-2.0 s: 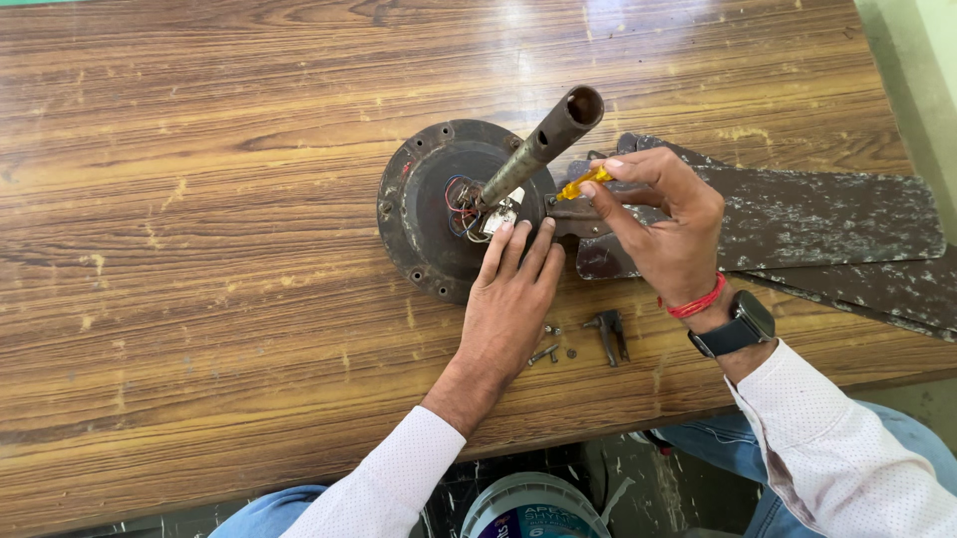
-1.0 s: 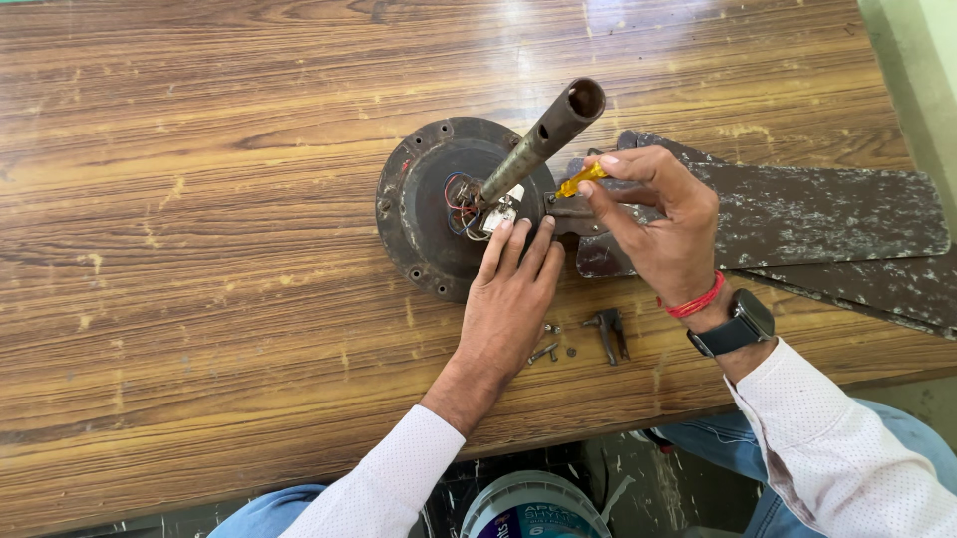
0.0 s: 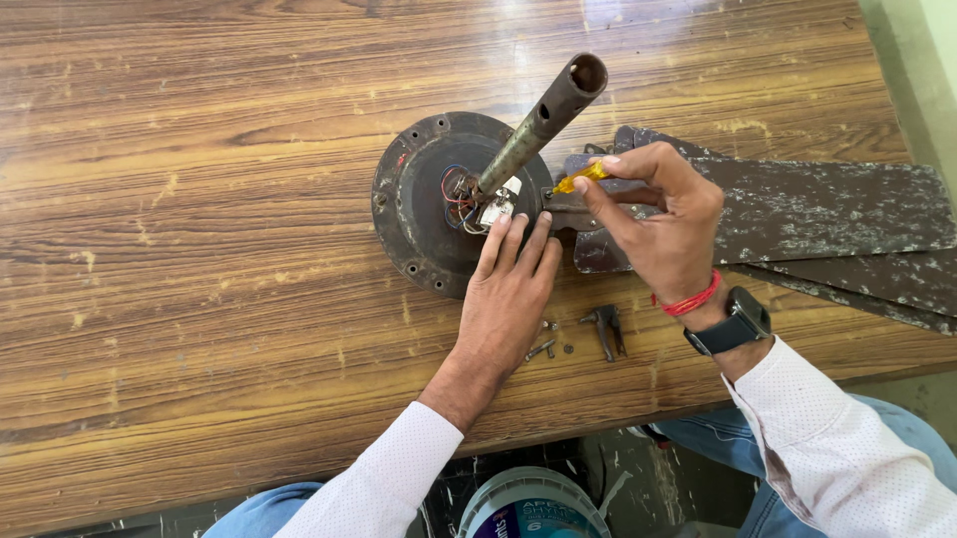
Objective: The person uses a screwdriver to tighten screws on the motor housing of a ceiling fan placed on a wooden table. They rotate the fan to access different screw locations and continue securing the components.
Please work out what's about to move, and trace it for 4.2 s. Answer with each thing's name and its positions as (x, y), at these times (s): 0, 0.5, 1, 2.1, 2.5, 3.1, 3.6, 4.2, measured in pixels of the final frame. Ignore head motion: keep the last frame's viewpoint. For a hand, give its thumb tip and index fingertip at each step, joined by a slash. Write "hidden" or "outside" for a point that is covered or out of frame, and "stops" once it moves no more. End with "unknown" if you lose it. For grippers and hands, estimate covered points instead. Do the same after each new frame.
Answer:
yellow-handled screwdriver: (577, 179) (581, 182) (585, 222) (666, 326) (670, 315) (653, 312) (655, 329) (669, 317)
round fan motor housing with downrod: (462, 203) (462, 203) (462, 203) (485, 206) (492, 207) (512, 216) (513, 209) (516, 203)
paint-speckled brown fan blade: (761, 211) (761, 211) (761, 211) (772, 195) (770, 202) (779, 204) (818, 214) (827, 186)
left hand: (530, 285)/(548, 237) (536, 279)/(549, 240) (536, 273)/(554, 241) (563, 263)/(555, 214) (555, 266)/(549, 218) (582, 263)/(473, 188) (569, 225)/(478, 175) (580, 271)/(479, 174)
right hand: (586, 181)/(605, 169) (588, 187)/(612, 173) (599, 240)/(613, 235) (660, 252)/(643, 255) (665, 242)/(654, 251) (647, 236)/(639, 252) (634, 251)/(625, 269) (637, 249)/(624, 271)

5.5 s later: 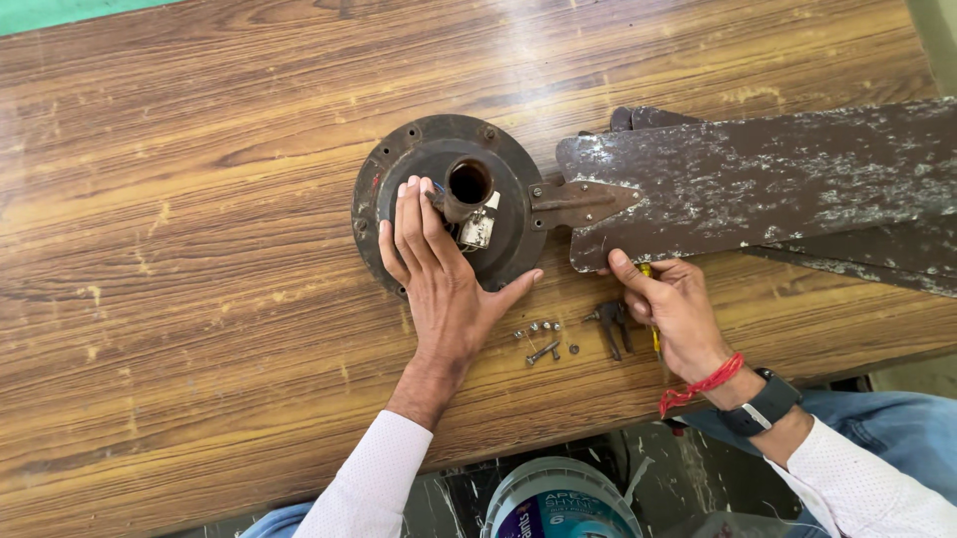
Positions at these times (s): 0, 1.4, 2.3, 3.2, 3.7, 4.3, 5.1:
yellow-handled screwdriver: (652, 317) hidden (581, 227) (583, 231) (580, 237) (578, 235) (610, 202)
paint-speckled brown fan blade: (772, 179) (750, 196) stops
small metal screw: (556, 326) (549, 329) (531, 224) stops
right hand: (615, 259)/(605, 278) (552, 342)/(559, 328) (541, 230)/(537, 211) (543, 233)/(536, 216) (543, 235)/(534, 220) (542, 235)/(540, 218) (611, 180)/(571, 141)

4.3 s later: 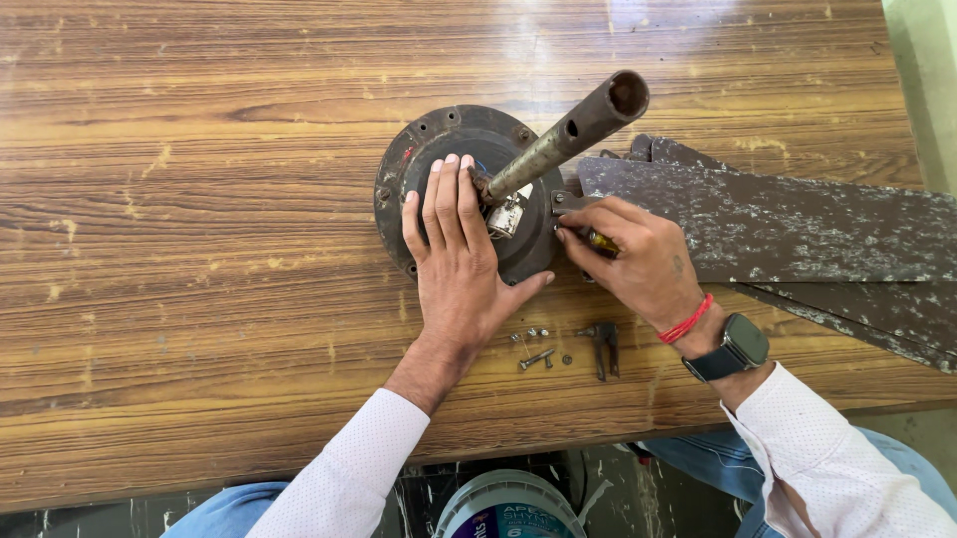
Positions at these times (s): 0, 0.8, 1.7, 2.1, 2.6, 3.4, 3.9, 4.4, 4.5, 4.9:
yellow-handled screwdriver: (601, 242) (639, 214) (604, 205) (600, 209) (597, 211) (590, 211) stops
left hand: (551, 276)/(464, 166) (553, 277)/(463, 166) (551, 274)/(464, 164) (553, 275)/(464, 163) (552, 275)/(465, 163) (561, 279)/(464, 164) (553, 297)/(547, 234) (545, 304)/(546, 226) stops
right hand: (565, 238)/(566, 221) (643, 194)/(611, 152) (604, 208)/(621, 162) (598, 211)/(612, 166) (590, 220)/(605, 175) (602, 222)/(619, 195) (607, 213)/(621, 189) (601, 217)/(621, 194) stops

